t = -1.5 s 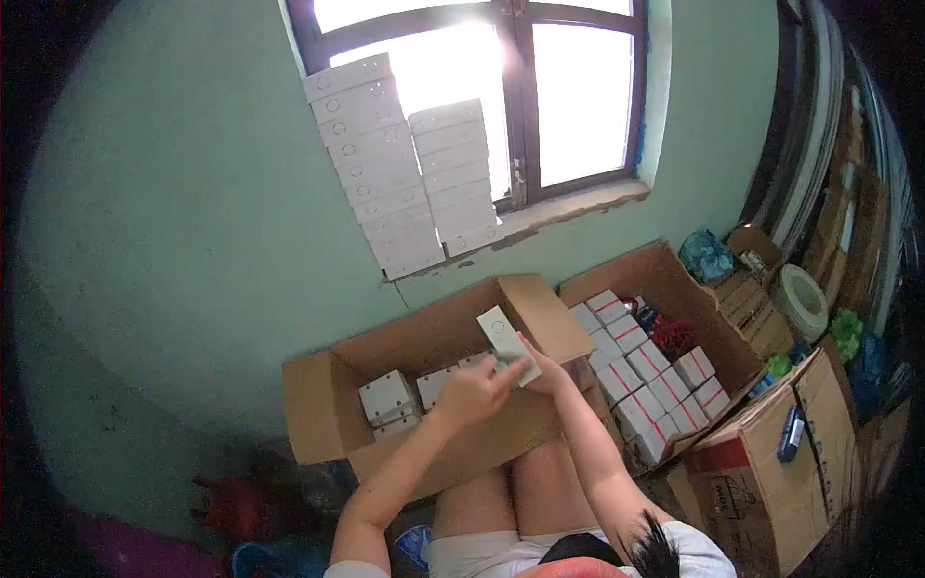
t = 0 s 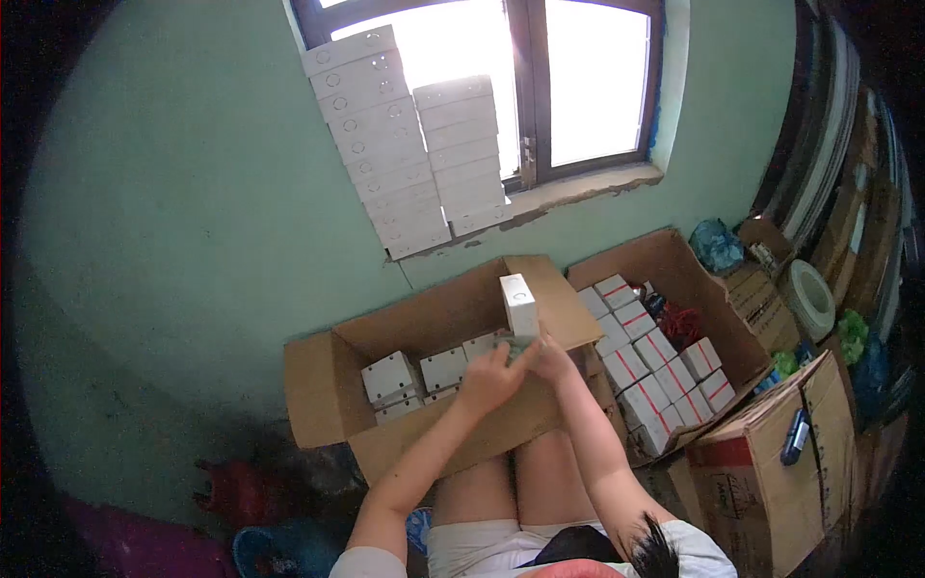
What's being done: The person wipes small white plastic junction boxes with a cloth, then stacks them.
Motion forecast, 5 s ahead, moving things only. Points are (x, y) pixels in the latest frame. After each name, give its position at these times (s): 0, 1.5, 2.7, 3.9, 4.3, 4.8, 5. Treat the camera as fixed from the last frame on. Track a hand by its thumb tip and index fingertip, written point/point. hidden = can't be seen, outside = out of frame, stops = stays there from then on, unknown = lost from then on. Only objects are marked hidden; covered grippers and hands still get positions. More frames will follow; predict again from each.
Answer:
white plastic junction box: (519, 308) (500, 326) (502, 330) stops
pale green cloth: (516, 347) (460, 341) (460, 341) (479, 332) (486, 333) (479, 311) (522, 344)
left hand: (517, 364)/(535, 342) (471, 357)/(466, 327) (469, 359)/(467, 325) (489, 345)/(486, 331) (493, 340)/(488, 324) (489, 324)/(483, 306) (523, 357)/(531, 338)
right hand: (539, 316)/(513, 317) (514, 323)/(533, 303) (543, 316)/(516, 317) (542, 319)/(509, 323) (544, 317)/(509, 323) (543, 315)/(510, 321) (547, 323)/(510, 332)

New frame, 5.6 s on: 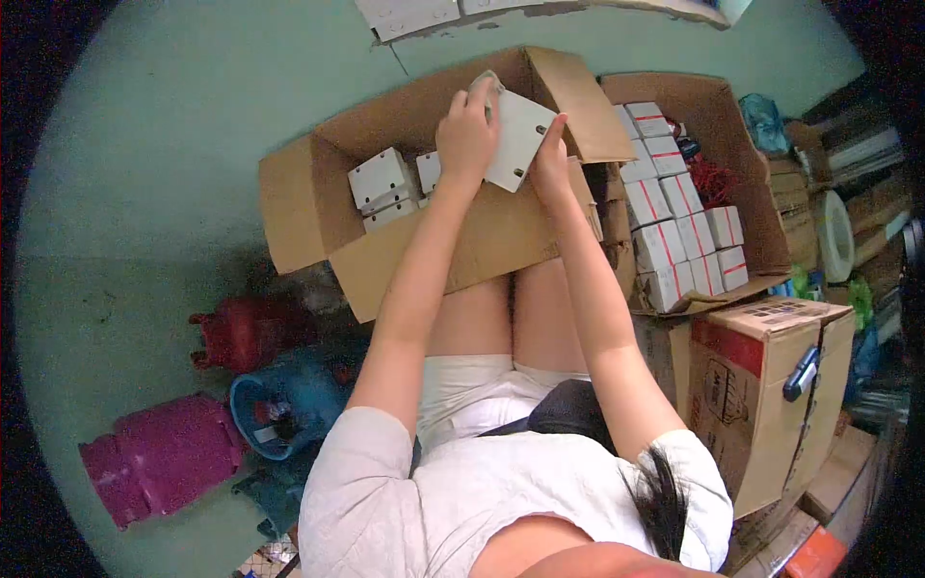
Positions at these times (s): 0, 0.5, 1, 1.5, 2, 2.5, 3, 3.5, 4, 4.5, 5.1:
white plastic junction box: (379, 179) (379, 179) (379, 179) (379, 179) (379, 179) (379, 179) (379, 179) (379, 179) (381, 178) (525, 98) (497, 124)
pale green cloth: (487, 87) (501, 90) (488, 92) (460, 182) (443, 195) (446, 194) (446, 190) (442, 192) (439, 192) (428, 188) (482, 123)
left hand: (504, 102)/(503, 84) (515, 91)/(505, 88) (497, 86)/(479, 90) (450, 156)/(441, 160) (423, 177)/(415, 174) (425, 175)/(417, 174) (425, 173)/(419, 178) (422, 173)/(416, 174) (423, 175)/(413, 168) (413, 177)/(405, 167) (501, 140)/(496, 119)

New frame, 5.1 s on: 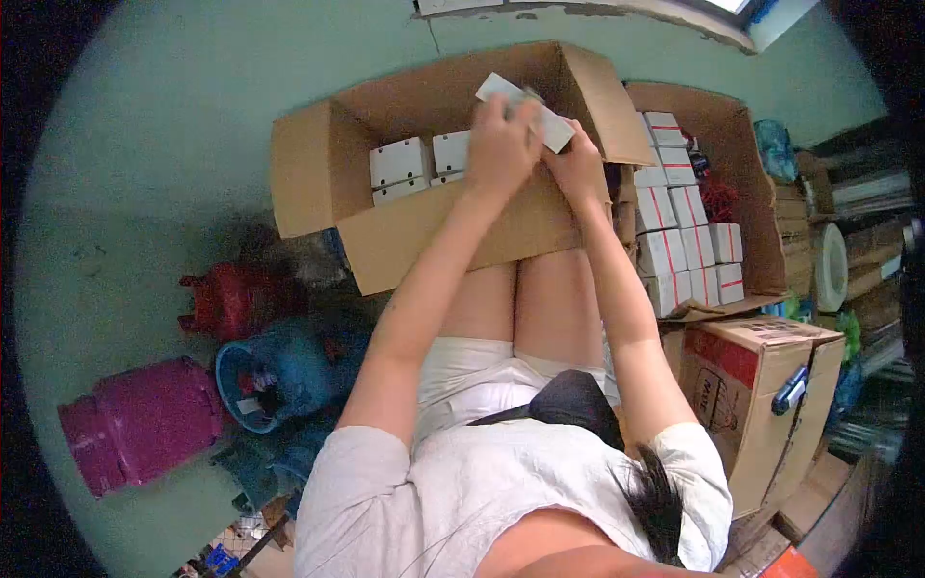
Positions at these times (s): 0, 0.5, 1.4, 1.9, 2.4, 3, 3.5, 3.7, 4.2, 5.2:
white plastic junction box: (526, 113) (520, 112) (538, 106) (539, 105) (580, 101) (580, 127) (584, 125) (584, 116) (570, 136) (563, 134)
pale green cloth: (520, 107) (551, 125) (512, 95) (514, 90) (518, 100) (591, 94) (613, 125) (609, 128) (604, 78) (582, 85)
left hand: (537, 126)/(534, 105) (558, 154)/(568, 132) (528, 122)/(538, 94) (531, 114)/(538, 87) (510, 122)/(519, 87) (565, 121)/(606, 101) (591, 139)/(618, 119) (592, 156)/(622, 137) (586, 81)/(604, 57) (566, 115)/(606, 99)
right hand: (536, 141)/(556, 122) (539, 144)/(556, 122) (542, 136)/(561, 126) (542, 131)/(560, 118) (624, 105)/(588, 94) (617, 104)/(573, 97) (616, 105)/(574, 102) (620, 108)/(576, 102) (582, 109)/(558, 114) (582, 108)/(550, 117)

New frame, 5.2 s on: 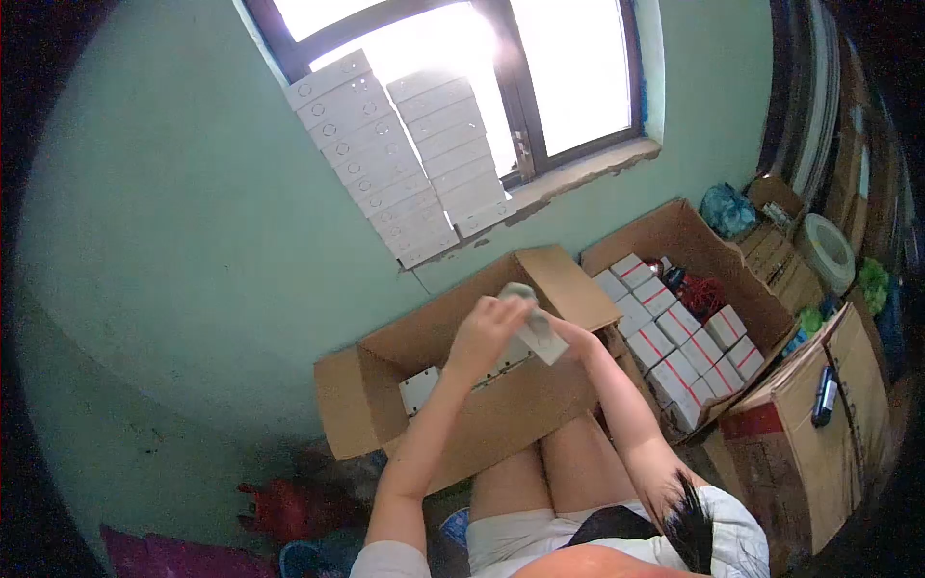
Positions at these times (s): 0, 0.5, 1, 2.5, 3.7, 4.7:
white plastic junction box: (536, 331) (537, 325) (533, 322) (511, 361) stops
pale green cloth: (517, 301) (514, 293) (518, 318) (476, 364) (493, 357) (518, 364)
left hand: (516, 326)/(535, 303) (509, 314)/(517, 292) (530, 347)/(542, 326) (479, 380)/(486, 362) (501, 371)/(505, 353) (527, 381)/(541, 360)
right hand: (538, 306)/(520, 323) (540, 309)/(524, 319) (542, 300)/(522, 319) (504, 328)/(505, 336) (510, 330)/(509, 336) (511, 330)/(512, 342)

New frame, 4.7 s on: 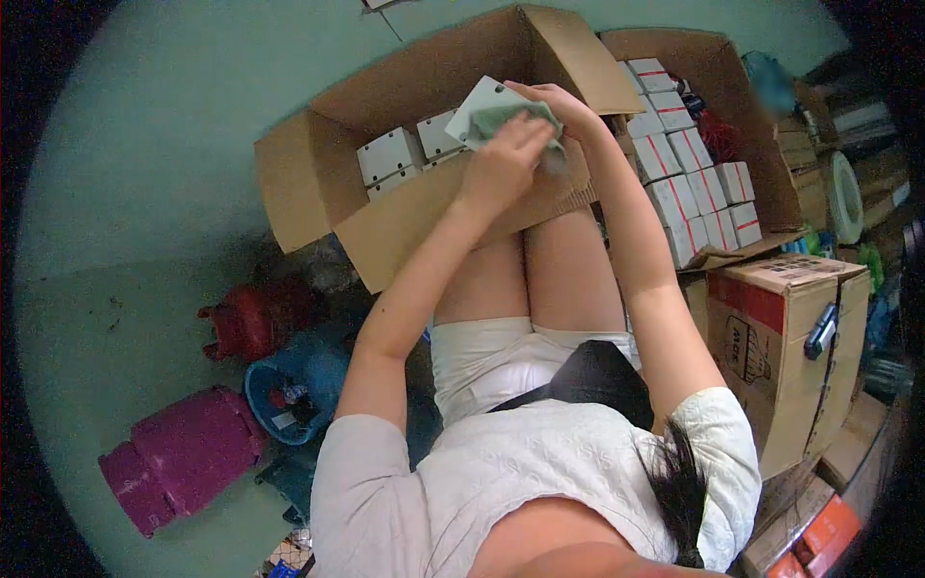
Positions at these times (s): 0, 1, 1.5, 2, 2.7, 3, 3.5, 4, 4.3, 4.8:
white plastic junction box: (499, 123) (507, 128) (505, 124) (518, 83) (526, 81) (524, 81) (540, 82) (501, 85) stops
pale green cloth: (517, 127) (474, 92) (522, 118) (530, 110) (553, 119) (547, 125) (504, 100) (522, 132) (508, 134) (517, 132)
left hand: (526, 152)/(549, 129) (487, 112)/(496, 85) (513, 127)/(525, 101) (518, 127)/(536, 98) (535, 137)/(561, 117) (531, 143)/(555, 125) (525, 125)/(511, 93) (503, 139)/(516, 122) (497, 149)/(505, 134) (508, 140)/(508, 134)
right hand: (510, 86)/(506, 102) (509, 88)/(510, 101) (509, 83)/(513, 102) (554, 68)/(527, 82) (551, 82)/(525, 85) (551, 76)/(524, 79) (559, 86)/(523, 80) (562, 65)/(498, 85) (549, 71)/(506, 91) (549, 71)/(505, 88)

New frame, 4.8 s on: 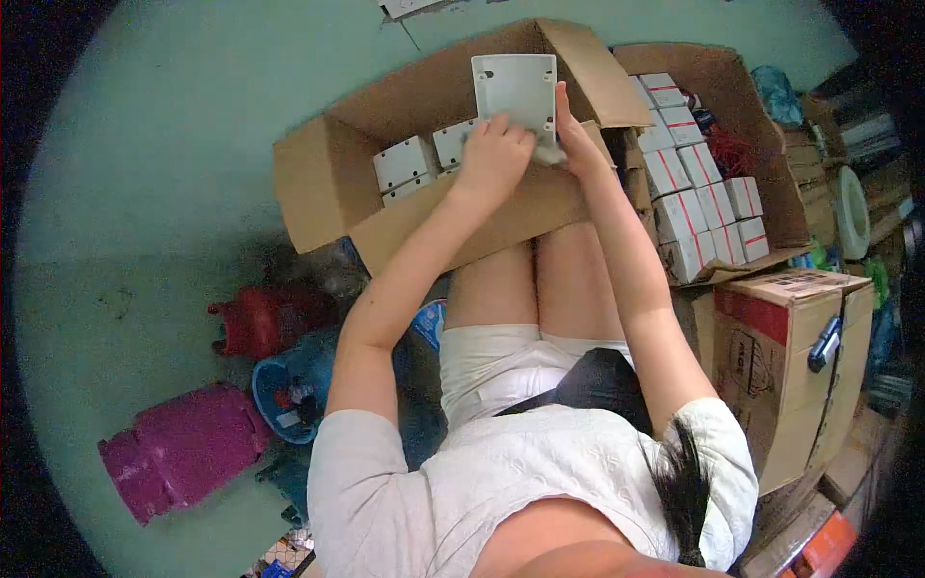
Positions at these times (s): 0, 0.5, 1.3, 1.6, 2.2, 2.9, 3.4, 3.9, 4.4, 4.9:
white plastic junction box: (516, 104) (495, 97) (490, 104) stops
pale green cloth: (532, 143) (500, 123) (464, 121) (462, 107) (460, 109) (475, 86) (485, 97) (512, 77) (518, 96) (515, 117)
left hand: (522, 151)/(523, 145) (467, 124)/(474, 110) (464, 134)/(468, 126) (462, 130)/(468, 115) (452, 121)/(458, 111) (448, 88)/(457, 72) (463, 95)/(463, 89) (482, 65)/(487, 54) (507, 101)/(508, 88) (512, 135)/(513, 124)
right hand: (563, 85)/(520, 100) (514, 108)/(503, 94) (511, 122)/(499, 104) (510, 121)/(497, 106) (510, 121)/(496, 107) (519, 99)/(506, 103) (517, 102)/(503, 106) (519, 109)/(505, 110) (521, 118)/(505, 83) (518, 118)/(496, 93)

